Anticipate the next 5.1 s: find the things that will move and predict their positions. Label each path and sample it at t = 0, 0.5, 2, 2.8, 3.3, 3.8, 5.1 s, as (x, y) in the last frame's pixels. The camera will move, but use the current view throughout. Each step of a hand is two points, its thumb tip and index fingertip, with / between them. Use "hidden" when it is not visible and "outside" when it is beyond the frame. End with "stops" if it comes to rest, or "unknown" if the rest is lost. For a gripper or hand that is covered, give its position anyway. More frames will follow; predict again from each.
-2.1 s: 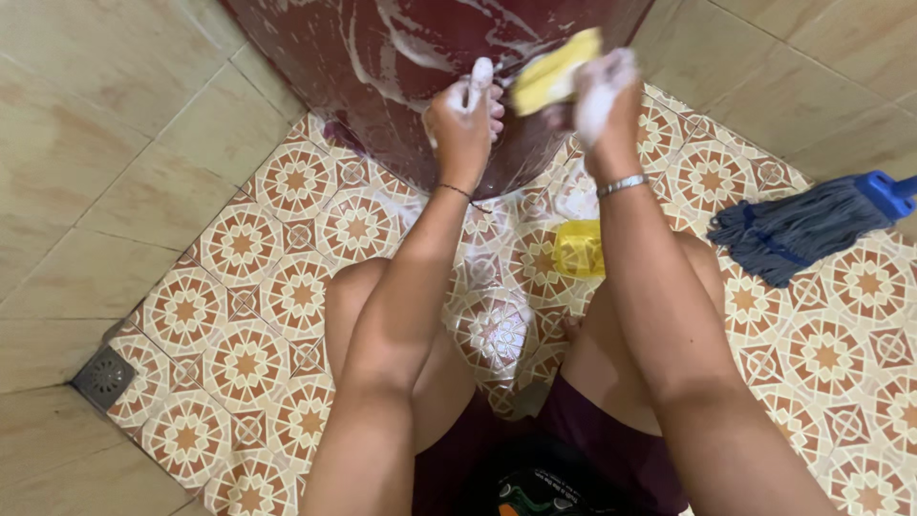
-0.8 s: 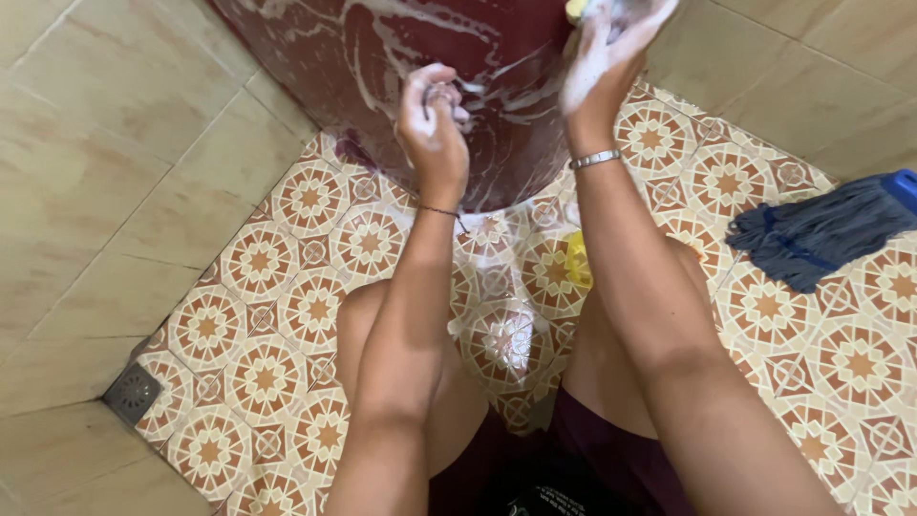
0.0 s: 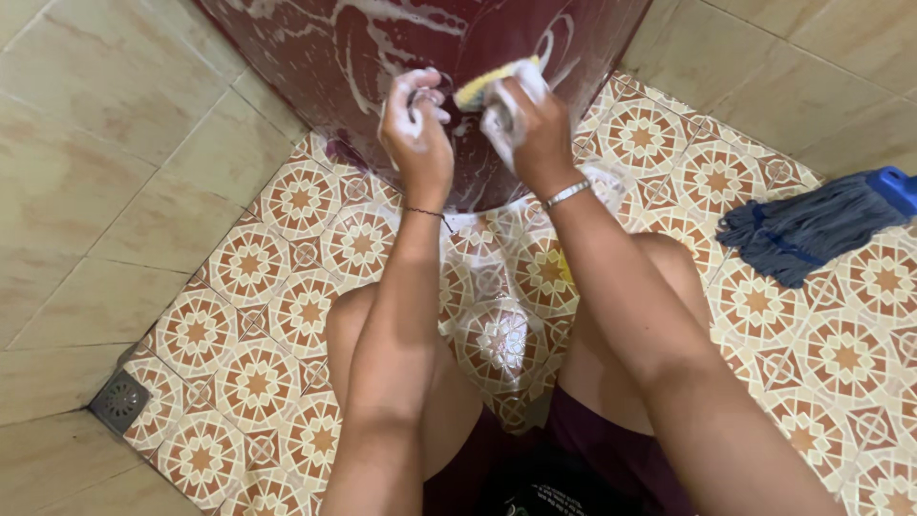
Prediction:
yellow and green sponge: (494, 85) (543, 27) hidden hidden outside hidden (546, 142)
left hand: (426, 96)/(434, 76) (427, 95)/(436, 75) outside (531, 16)/outside outside outside outside
right hand: (502, 102)/(500, 96) (543, 74)/(558, 32) (411, 106)/(418, 83) (583, 33)/(587, 21) (548, 4)/outside unknown

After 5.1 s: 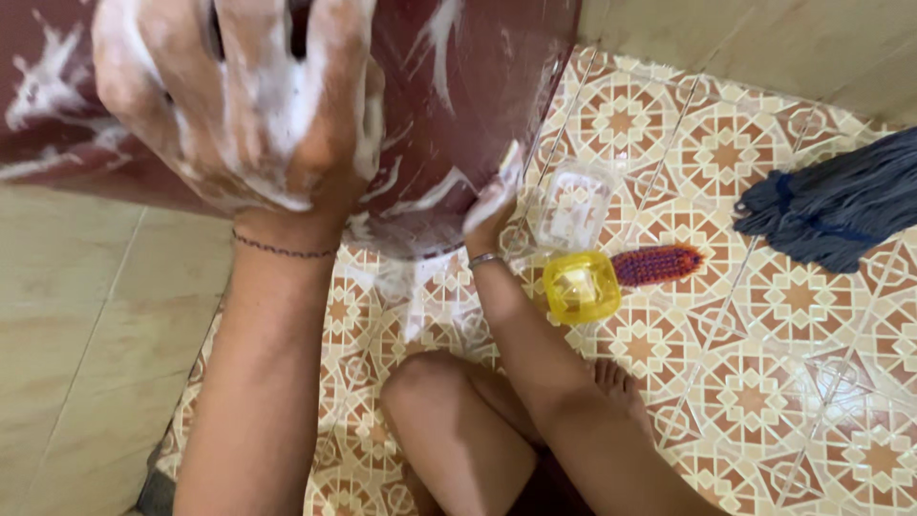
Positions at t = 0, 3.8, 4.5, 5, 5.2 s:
yellow and green sponge: (509, 162) (416, 90) (360, 198) (212, 251) (157, 265)
right hand: (503, 180)/(521, 149) (411, 106)/(445, 46) (408, 216)/(375, 161) (285, 295)/(215, 280) (237, 307)/(156, 307)

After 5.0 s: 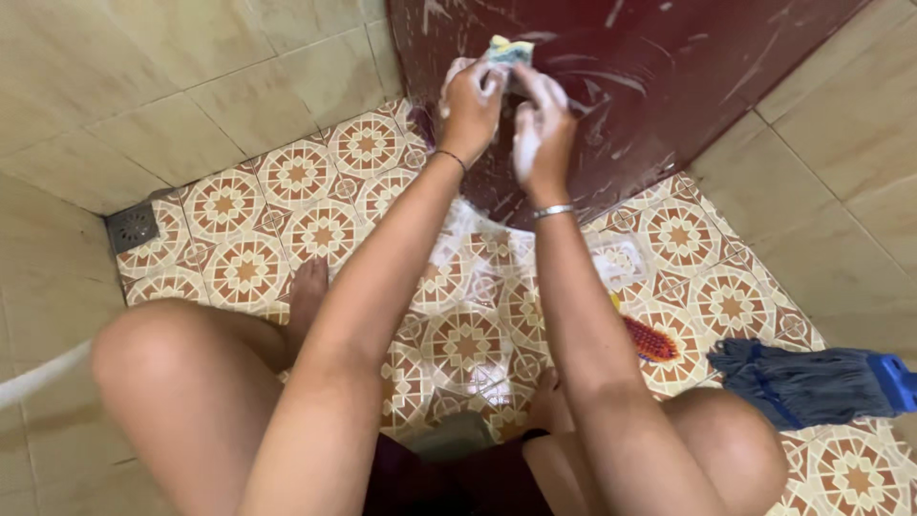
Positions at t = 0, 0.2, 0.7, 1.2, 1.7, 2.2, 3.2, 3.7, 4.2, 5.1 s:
yellow and green sponge: (507, 54) (500, 28) outside (428, 75) outside (436, 105) (437, 45) (459, 18) (564, 95) (630, 55)
left hand: (502, 69)/(500, 58) (497, 38)/(492, 18) outside (434, 70)/(413, 64) (534, 1)/outside (441, 99)/(424, 96) (446, 53)/(427, 31) (461, 30)/(453, 6) (555, 90)/(559, 70) (563, 9)/outside
right hand: (530, 105)/(521, 60) (547, 71)/(529, 31) outside (621, 17)/outside (621, 29)/outside (601, 86)/(660, 45) (576, 75)/(627, 23) (567, 67)/(607, 20) (574, 95)/(585, 69) (611, 81)/(654, 37)

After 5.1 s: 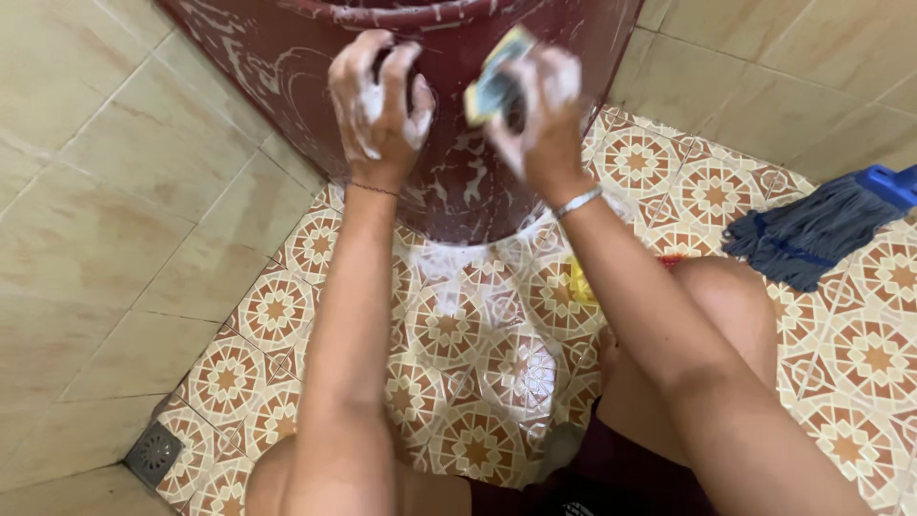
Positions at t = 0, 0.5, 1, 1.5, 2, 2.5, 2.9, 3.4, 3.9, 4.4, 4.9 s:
yellow and green sponge: (497, 77) (473, 111) (455, 108) (388, 107) (458, 69) (525, 110) (462, 144) (521, 215) (580, 222) (571, 227) (525, 231)
left hand: (413, 71)/(409, 40) (374, 98)/(373, 40) (371, 101)/(373, 41) (344, 114)/(324, 72) (328, 115)/(315, 84) (341, 125)/(332, 100) (379, 129)/(373, 111) (477, 239)/(470, 223) (483, 285)/(481, 271) (463, 288)/(464, 280) (473, 266)/(473, 259)
right hand: (493, 105)/(509, 55) (470, 135)/(481, 93) (458, 127)/(463, 87) (412, 123)/(401, 97) (456, 86)/(480, 43) (507, 115)/(571, 80) (466, 135)/(524, 103) (552, 200)/(549, 195) (587, 221)/(591, 206) (578, 227)/(577, 224) (522, 225)/(525, 226)

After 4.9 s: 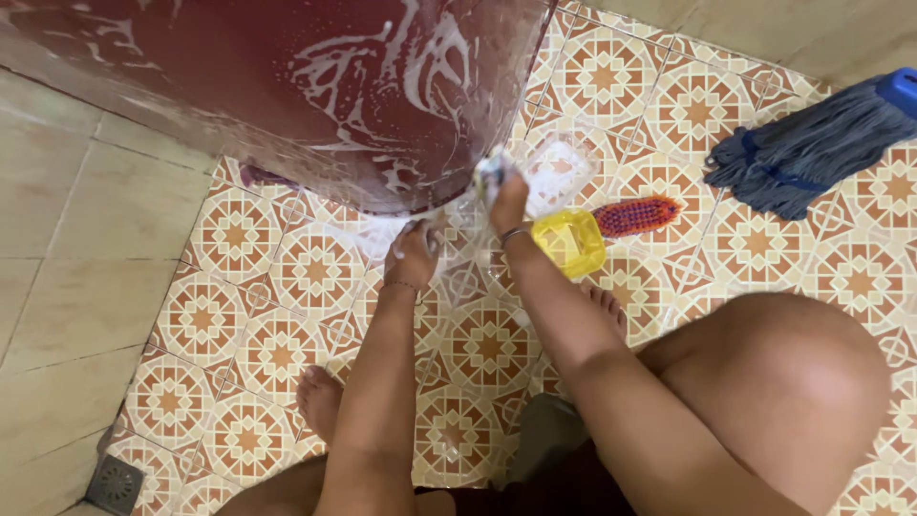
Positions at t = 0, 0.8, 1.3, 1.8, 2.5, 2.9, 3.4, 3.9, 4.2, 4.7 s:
yellow and green sponge: (490, 178) (465, 120) (439, 195) (448, 140) (379, 149) (343, 135) (283, 47) (158, 77) (134, 77) (133, 49)
left hand: (434, 237)/(433, 226) (409, 239)/(412, 231) (407, 249)/(408, 238) (396, 213)/(400, 198) (373, 153)/(362, 154) (330, 132)/(312, 124) (311, 47)/(260, 40) (193, 68)/(133, 54) (118, 65)/(80, 55) (235, 90)/(112, 58)
right hand: (486, 171)/(489, 170) (453, 145)/(478, 110) (438, 192)/(454, 184) (435, 140)/(463, 124) (403, 201)/(362, 163) (411, 212)/(380, 163) (400, 218)/(371, 173) (387, 243)/(359, 200) (372, 244)/(339, 211) (387, 233)/(371, 202)

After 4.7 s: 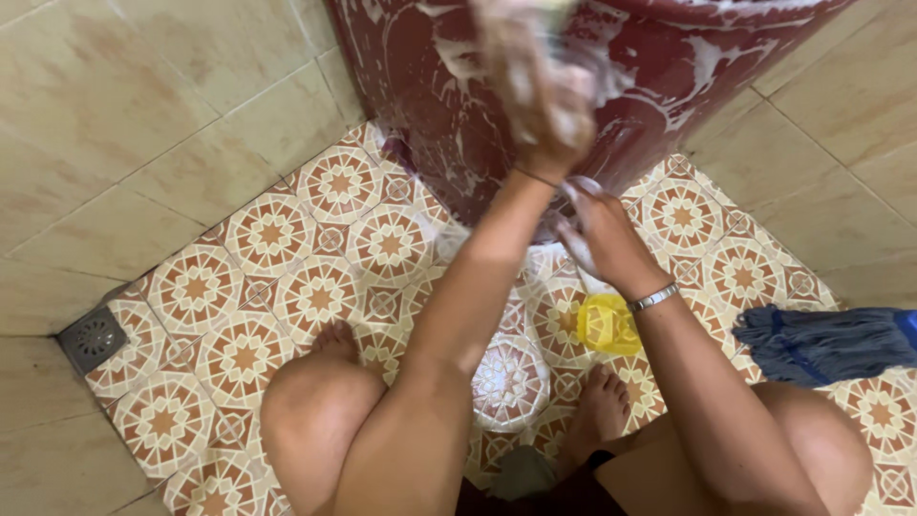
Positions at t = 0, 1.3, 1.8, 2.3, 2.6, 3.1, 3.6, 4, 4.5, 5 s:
yellow and green sponge: (545, 20) (502, 6) (541, 31) (505, 89) (561, 22) (610, 90) (686, 69) (680, 87) (479, 171) (494, 160)
left hand: (571, 73)/(532, 17) (519, 31)/outside (551, 35)/(537, 20) (530, 106)/(491, 59) (574, 63)/(547, 6) (614, 94)/(644, 67) (674, 85)/(721, 42) (650, 94)/(690, 63) (479, 169)/(466, 163) (494, 168)/(475, 147)
right hand: (557, 221)/(558, 193) (565, 223)/(562, 192) (571, 225)/(567, 196) (570, 225)/(567, 195) (573, 230)/(574, 197) (594, 227)/(598, 207) (606, 229)/(613, 199) (608, 233)/(618, 200) (586, 231)/(588, 209) (572, 231)/(569, 204)

